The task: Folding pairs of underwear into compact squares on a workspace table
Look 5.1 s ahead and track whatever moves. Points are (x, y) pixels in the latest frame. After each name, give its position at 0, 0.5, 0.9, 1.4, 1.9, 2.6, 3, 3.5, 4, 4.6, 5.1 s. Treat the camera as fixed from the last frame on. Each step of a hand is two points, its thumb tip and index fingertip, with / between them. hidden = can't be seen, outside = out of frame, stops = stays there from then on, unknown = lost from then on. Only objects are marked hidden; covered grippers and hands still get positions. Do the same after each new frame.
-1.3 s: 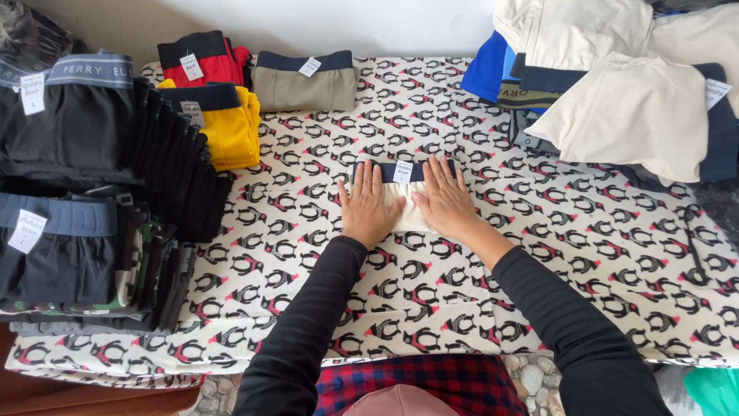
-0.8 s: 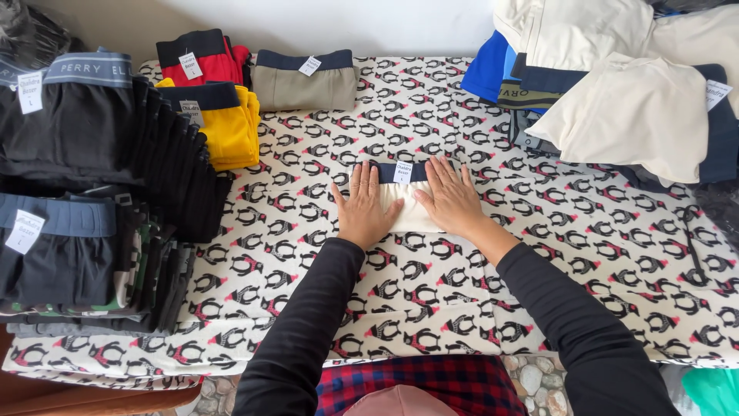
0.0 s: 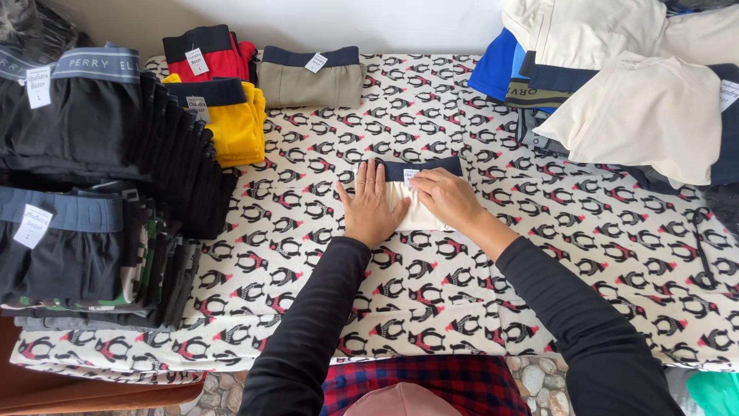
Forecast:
left hand: (408, 200)/(380, 167) (409, 201)/(393, 168) (409, 200)/(396, 170) (410, 201)/(396, 171) (410, 202)/(396, 172) (410, 201)/(396, 171) (408, 198)/(398, 171) (400, 198)/(382, 170) (376, 183)/(370, 172) (370, 192)/(356, 191) (360, 185)/(359, 178)
right hand: (420, 188)/(412, 184) (418, 195)/(413, 189) (447, 163)/(455, 153) (449, 162)/(449, 159) (449, 164)/(451, 145) (458, 185)/(445, 169) (420, 197)/(424, 173) (430, 192)/(433, 168) (448, 186)/(446, 169) (460, 188)/(475, 181) (458, 189)/(457, 163)

